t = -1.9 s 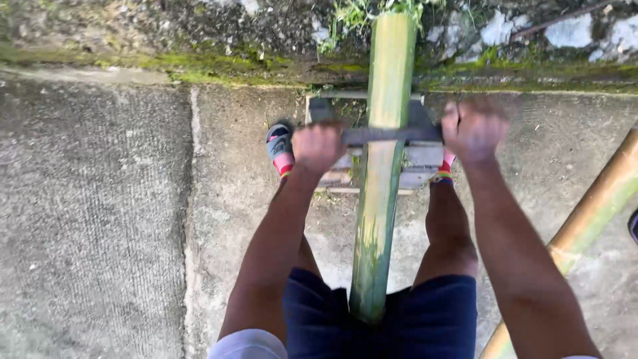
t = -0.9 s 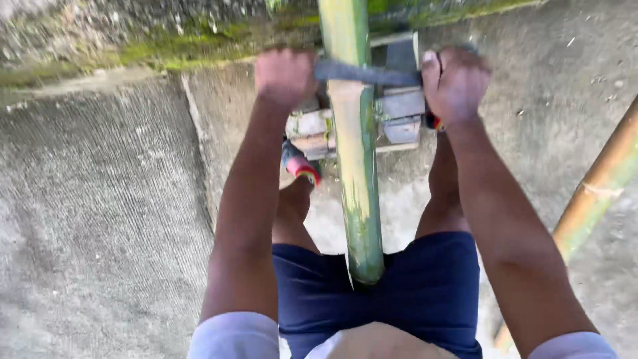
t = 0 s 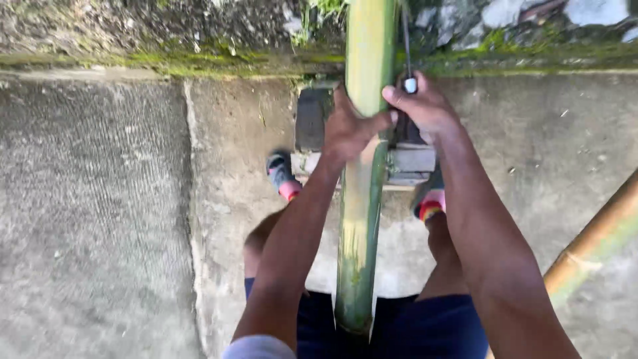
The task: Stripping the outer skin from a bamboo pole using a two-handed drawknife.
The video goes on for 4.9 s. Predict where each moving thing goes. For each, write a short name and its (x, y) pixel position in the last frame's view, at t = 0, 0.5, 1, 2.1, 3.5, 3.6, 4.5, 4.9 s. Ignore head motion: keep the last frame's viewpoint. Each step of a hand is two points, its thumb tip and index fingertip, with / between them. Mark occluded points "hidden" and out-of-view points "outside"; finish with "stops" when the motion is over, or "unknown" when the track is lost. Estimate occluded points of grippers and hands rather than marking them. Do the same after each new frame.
two-handed drawknife: (409, 62) (374, 28) (365, 111) (344, 110) (364, 114) (363, 45) (365, 196) (360, 137)
green partly peeled bamboo pole: (364, 160) (365, 136) (354, 151) stops
left hand: (392, 111)/(352, 79) (370, 99)/(372, 72) (298, 167)/(281, 131) (291, 119)/(280, 121) (304, 111)/(289, 112) (302, 77)/(281, 70) (311, 185)/(304, 192) (305, 138)/(302, 136)
right hand: (382, 84)/(391, 75) (357, 67)/(378, 57) (377, 156)/(397, 145) (398, 117)/(407, 110) (425, 120)/(435, 111) (425, 71)/(438, 55) (409, 190)/(413, 187) (412, 134)/(420, 132)

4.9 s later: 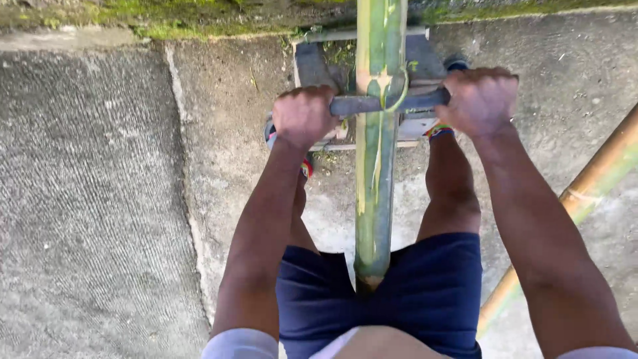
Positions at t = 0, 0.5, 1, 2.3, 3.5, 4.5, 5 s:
two-handed drawknife: (389, 103) (391, 96) (393, 92) outside outside (387, 80) outside
left hand: (332, 105)/(328, 103) (337, 85)/(322, 95) (325, 93)/(329, 85) outside outside (327, 85)/(324, 85) outside
right hand: (443, 99)/(452, 97) (445, 89)/(457, 86) (443, 82)/(458, 88) outside outside (439, 89)/(449, 77) outside

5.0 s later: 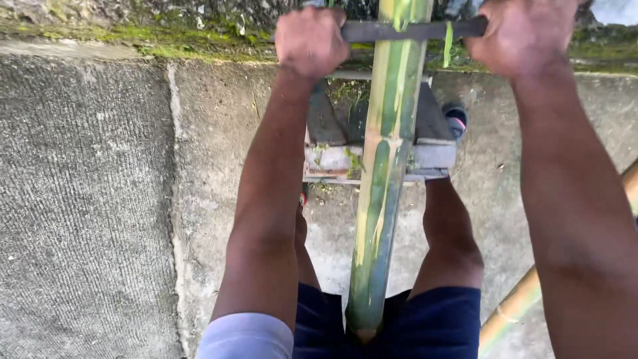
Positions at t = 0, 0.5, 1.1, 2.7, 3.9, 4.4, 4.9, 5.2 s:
two-handed drawknife: (413, 31) (415, 22) (410, 123) (415, 70) (413, 104) (424, 76) (414, 124) (408, 152)
left hand: (340, 24)/(338, 18) (342, 10)/(333, 19) (343, 120)/(340, 126) (340, 73)/(337, 81) (338, 89)/(334, 99) (344, 69)/(346, 70) unknown
right hand: (479, 29)/(491, 25) (483, 59)/(491, 64) (464, 112)/(485, 134) (474, 87)/(483, 97) (476, 101)/(494, 113) (476, 81)/(490, 86) unknown

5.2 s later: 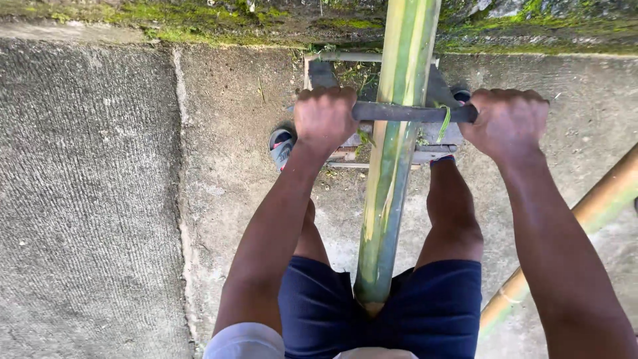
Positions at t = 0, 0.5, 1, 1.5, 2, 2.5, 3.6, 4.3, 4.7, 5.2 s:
two-handed drawknife: (414, 114) (416, 38) outside (400, 142) (394, 172) (395, 152) (407, 47) (403, 152) (404, 137) (407, 117)
left hand: (349, 98)/(346, 104) (347, 28)/(345, 34) unknown
right hand: (474, 102)/(484, 119) (486, 41)/(492, 51) (480, 18)/(498, 27) (447, 129)/(466, 140) (444, 155)/(456, 165) (439, 134)/(461, 153) (477, 50)/(487, 67) (455, 146)/(464, 153) unknown

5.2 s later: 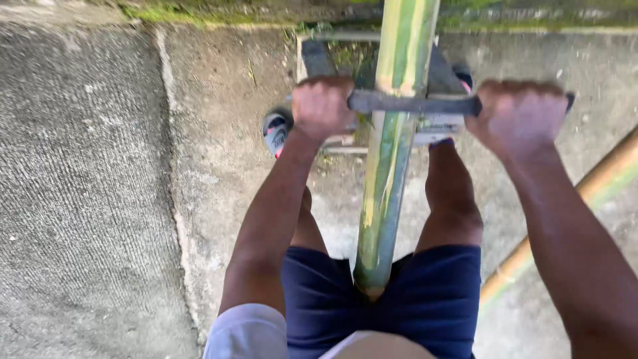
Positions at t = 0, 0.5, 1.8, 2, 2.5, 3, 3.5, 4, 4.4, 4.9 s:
two-handed drawknife: (414, 104) (411, 112) (402, 69) (404, 105) (408, 65) (413, 85) (416, 6) outside (407, 160) (399, 199)
left hand: (351, 93)/(342, 103) (346, 89)/(339, 93) (337, 88)/(338, 76) (342, 91)/(338, 93) (345, 77)/(338, 71) (342, 94)/(342, 94) (335, 19)/(330, 23) outside (351, 150)/(343, 152) (344, 193)/(341, 191)
right hand: (470, 96)/(496, 118) (465, 115)/(483, 116) (459, 74)/(482, 90) (460, 88)/(481, 109) (460, 82)/(479, 72) (467, 105)/(484, 95) outside outside (451, 159)/(460, 153) (441, 204)/(446, 200)

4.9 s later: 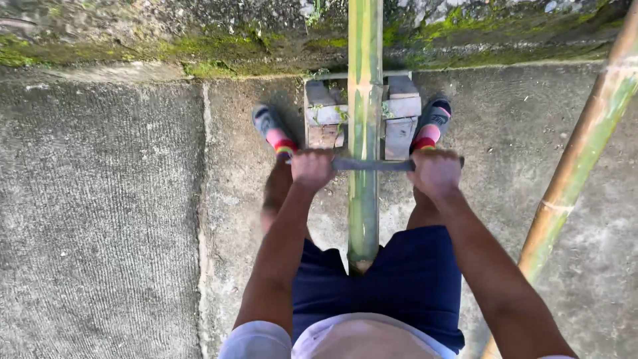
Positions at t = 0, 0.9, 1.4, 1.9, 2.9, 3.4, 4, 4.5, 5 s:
two-handed drawknife: (375, 165) (372, 54) (373, 88) (372, 85) (372, 76) outside outside (384, 98) (381, 210)
left hand: (329, 162)/(326, 160) (323, 42)/(315, 35) (329, 76)/(322, 77) (325, 80)/(320, 76) (325, 65)/(321, 62) outside outside (335, 100)/(329, 105) (339, 204)/(335, 204)
right hand: (412, 168)/(415, 163) (420, 59)/(431, 57) (413, 85)/(421, 87) (414, 88)/(422, 85) (415, 70)/(425, 79) outside outside (419, 106)/(425, 92) (408, 223)/(418, 203)

